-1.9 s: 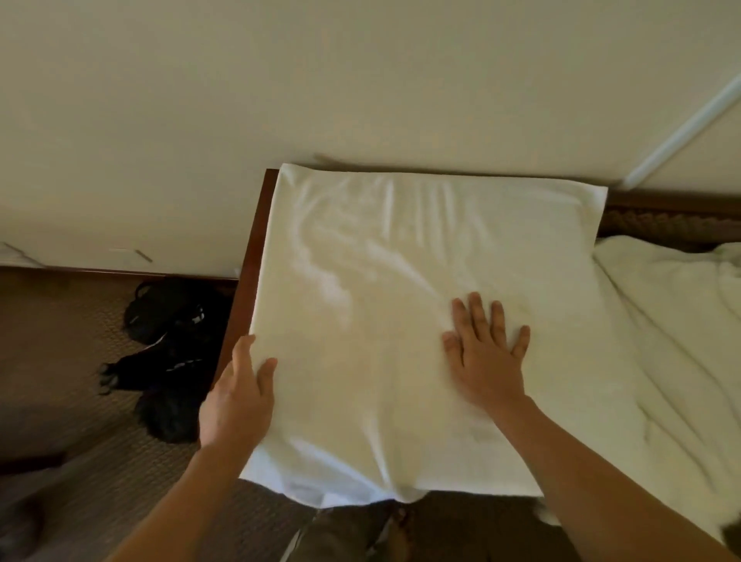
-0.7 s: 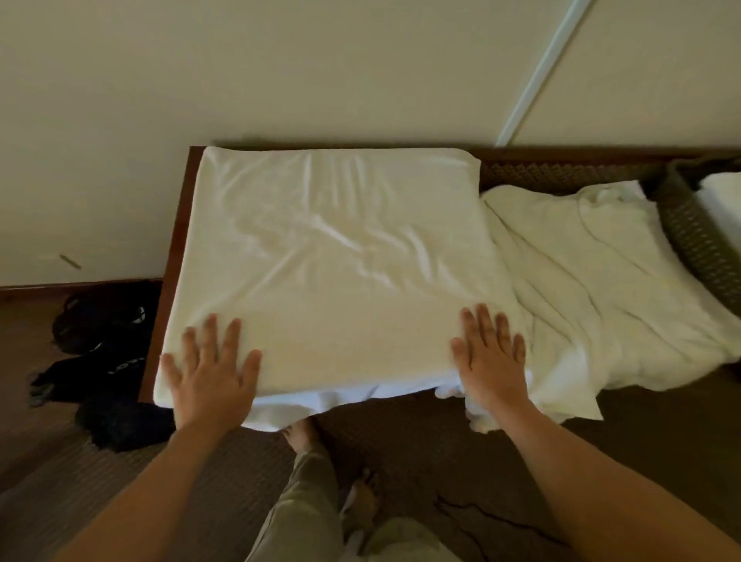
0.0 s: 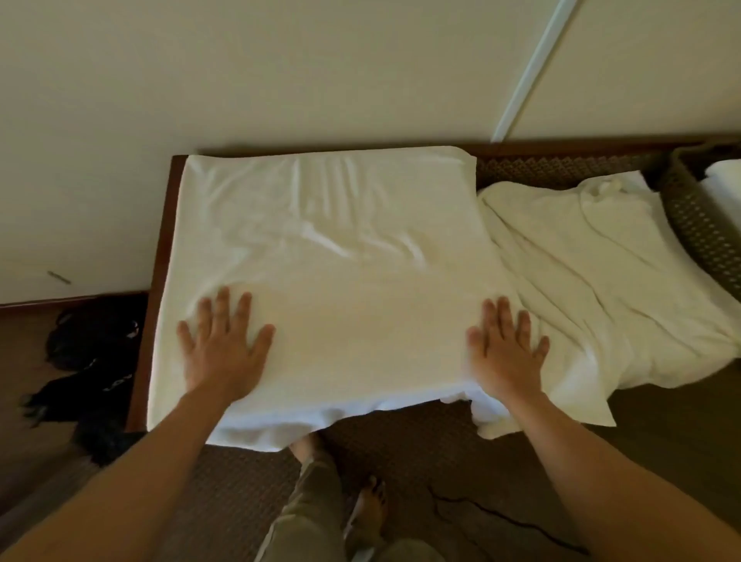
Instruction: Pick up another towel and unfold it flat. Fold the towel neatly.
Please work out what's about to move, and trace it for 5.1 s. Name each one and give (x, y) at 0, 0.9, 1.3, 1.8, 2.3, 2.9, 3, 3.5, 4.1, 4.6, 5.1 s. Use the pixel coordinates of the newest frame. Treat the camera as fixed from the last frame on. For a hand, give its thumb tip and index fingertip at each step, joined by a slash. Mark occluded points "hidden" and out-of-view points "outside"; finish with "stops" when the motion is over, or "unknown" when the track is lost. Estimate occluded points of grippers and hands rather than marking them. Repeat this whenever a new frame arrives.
white hotel towel with gold lettering: (330, 284) (320, 250) (309, 242) (317, 224) (336, 224) (341, 232) (340, 229) (334, 247) (309, 254) (257, 245) (320, 247)
left hand: (264, 325)/(239, 294) (232, 192)/(212, 167) (204, 189)/(183, 167) (375, 166)/(372, 150) (390, 167)/(378, 148) (378, 167)/(370, 148) (349, 167)/(341, 152) (191, 172)/(178, 155) (152, 176)/(149, 182) (88, 122)/(89, 124) (306, 95)/(306, 95)
right hand: (480, 328)/(494, 302) (356, 194)/(365, 175) (334, 183)/(343, 163) (381, 169)/(386, 152) (473, 149)/(471, 157) (402, 166)/(412, 149) (396, 168)/(410, 149) (256, 199)/(278, 179) (143, 248)/(164, 251) (99, 174)/(102, 193) (328, 166)/(318, 190)

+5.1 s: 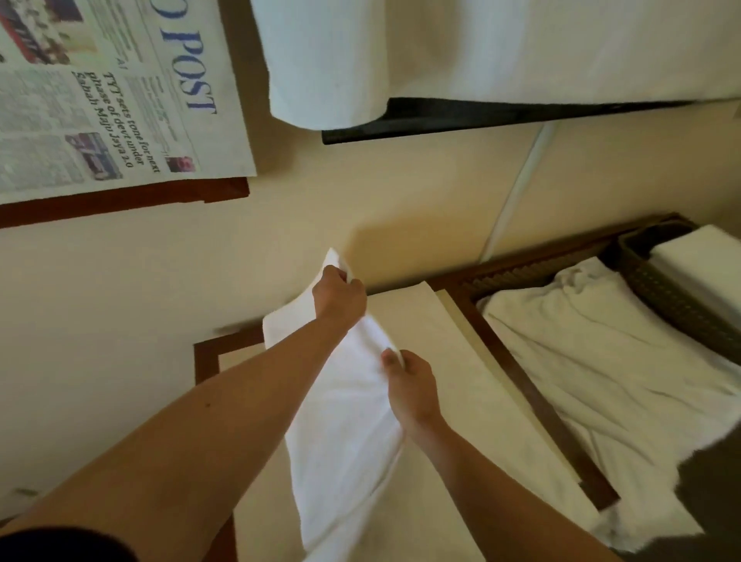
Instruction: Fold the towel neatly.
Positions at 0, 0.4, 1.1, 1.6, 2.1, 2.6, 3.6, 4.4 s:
white hotel towel with gold lettering: (399, 435) (424, 389) (415, 377) (416, 379) (420, 390) (427, 421) (538, 540) (497, 477)
left hand: (348, 284)/(348, 283) (445, 286)/(434, 292) (330, 307)/(322, 302) (388, 332)/(366, 312) (385, 333)/(363, 313) (353, 372)/(334, 361) outside outside
right hand: (388, 350)/(387, 378) (471, 346)/(469, 356) (448, 292)/(455, 305) (418, 312)/(416, 289) (406, 322)/(402, 298) (448, 331)/(454, 310) outside (582, 557)/(585, 561)

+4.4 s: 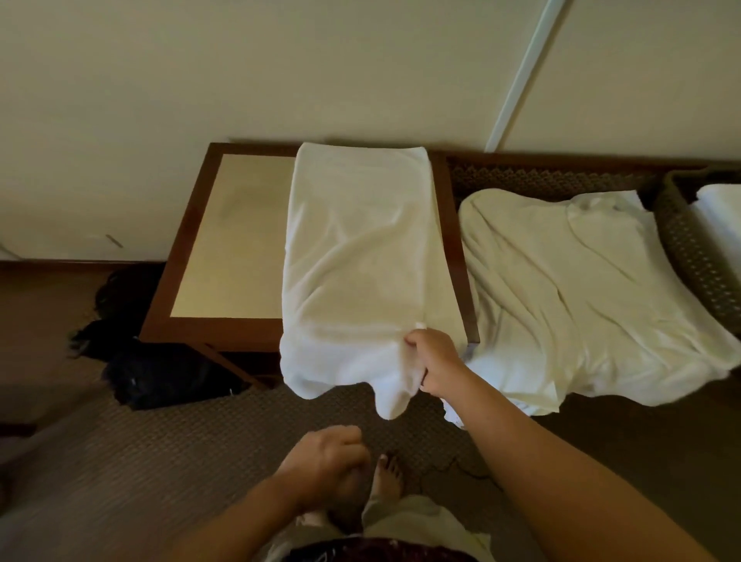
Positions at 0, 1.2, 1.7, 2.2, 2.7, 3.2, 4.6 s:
white hotel towel with gold lettering: (365, 267) (373, 278) (372, 272) (374, 264) (370, 264) (367, 252) (352, 212)
left hand: (355, 466)/(361, 468) (284, 336)/(293, 344) (288, 342)/(284, 347) (283, 322)/(274, 321) (289, 285)/(286, 297) (288, 257)/(283, 273) (311, 157)/(301, 142)
right hand: (407, 342)/(407, 346) (462, 339)/(458, 352) (454, 349)/(462, 370) (455, 324)/(463, 344) (440, 290)/(449, 307) (437, 262)/(439, 276) (388, 161)/(402, 145)

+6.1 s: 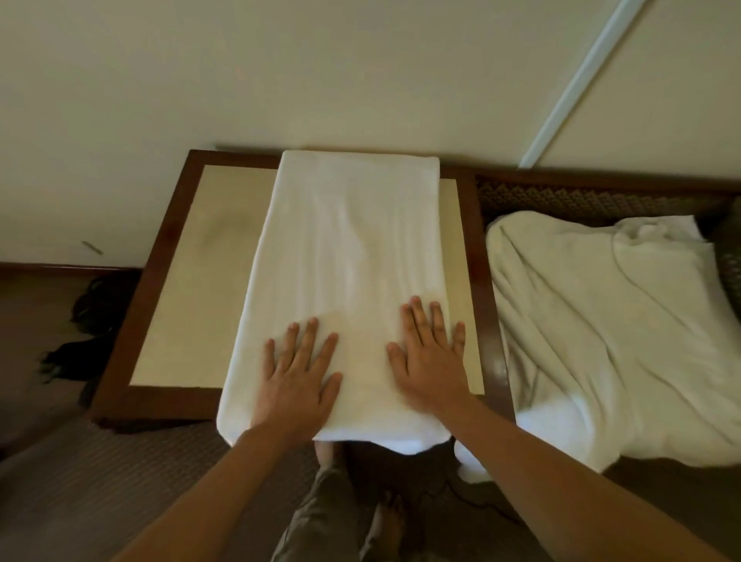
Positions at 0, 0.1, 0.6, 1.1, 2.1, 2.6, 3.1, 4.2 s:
white hotel towel with gold lettering: (350, 295) (349, 299) (346, 318) (344, 334) (347, 324) (345, 343) (341, 361) (310, 330)
left hand: (336, 375)/(332, 336) (322, 402)/(328, 372) (203, 418)/(204, 418) (223, 426)/(228, 430) (237, 449)/(242, 444) (230, 472)/(221, 446) (198, 481)/(226, 457) (195, 350)/(207, 356)
right hand: (394, 343)/(407, 305) (404, 366)/(416, 327) (441, 426)/(449, 428) (430, 425)/(443, 436) (426, 445)/(433, 425) (421, 478)/(427, 450) (458, 494)/(432, 454) (414, 390)/(421, 391)

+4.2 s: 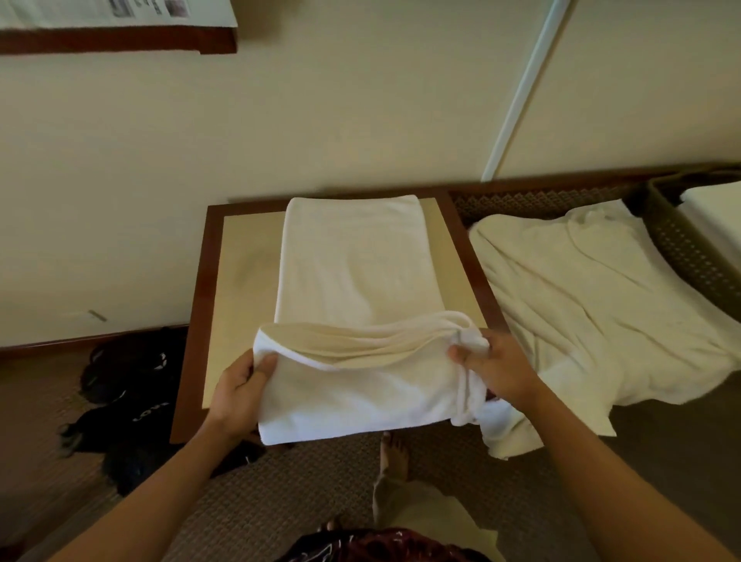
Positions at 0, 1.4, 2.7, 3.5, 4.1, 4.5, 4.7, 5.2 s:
white hotel towel with gold lettering: (361, 319) (360, 294) (346, 355) (348, 318) (343, 297) (336, 323) (336, 327) (344, 328)
left hand: (273, 350)/(280, 356) (288, 321)/(271, 301) (248, 361)/(238, 354) (274, 251)/(270, 260) (358, 302)/(356, 287) (263, 326)/(277, 309) (282, 326)/(274, 324) (310, 334)/(282, 344)
right hand: (450, 350)/(455, 351) (423, 301)/(434, 276) (440, 375)/(449, 359) (416, 268)/(419, 264) (372, 258)/(369, 238) (383, 317)/(391, 321) (374, 316)/(395, 315) (380, 322)/(396, 337)

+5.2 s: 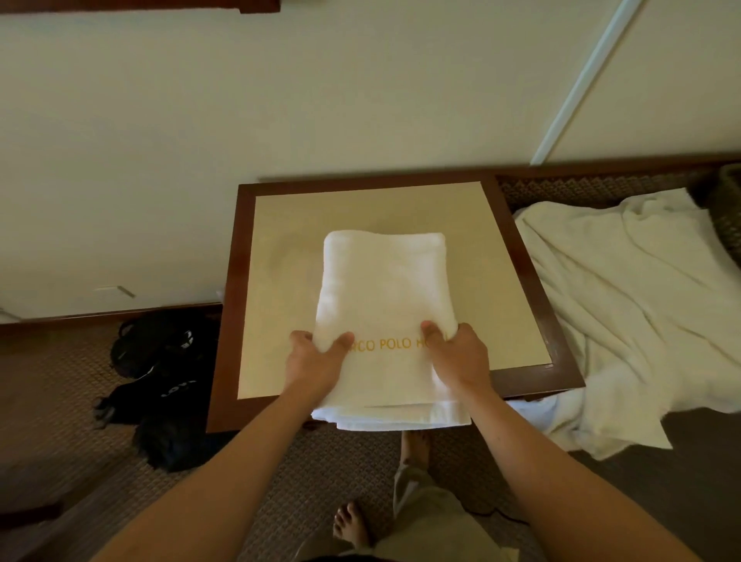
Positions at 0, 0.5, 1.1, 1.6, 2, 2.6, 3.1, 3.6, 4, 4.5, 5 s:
white hotel towel with gold lettering: (386, 324) (386, 329) (385, 334) (391, 333) (390, 331) (391, 323) (390, 327) (392, 329) (395, 313) (400, 289) (404, 295)
left hand: (351, 330)/(319, 338) (336, 286)/(334, 320) (331, 262)/(330, 294) (343, 272)/(309, 272) (353, 267)/(339, 245) (353, 324)/(332, 295) (348, 385)/(331, 347) (346, 317)/(326, 319) (365, 300)/(337, 300) (370, 278)/(344, 281) (375, 279)/(349, 283)
right hand: (425, 320)/(441, 336) (438, 289)/(442, 320) (429, 270)/(437, 299) (433, 273)/(457, 270) (417, 269)/(424, 242) (450, 318)/(465, 286) (454, 361)/(467, 331) (429, 308)/(451, 322) (420, 304)/(440, 307) (421, 274)/(424, 285) (431, 284)/(437, 290)

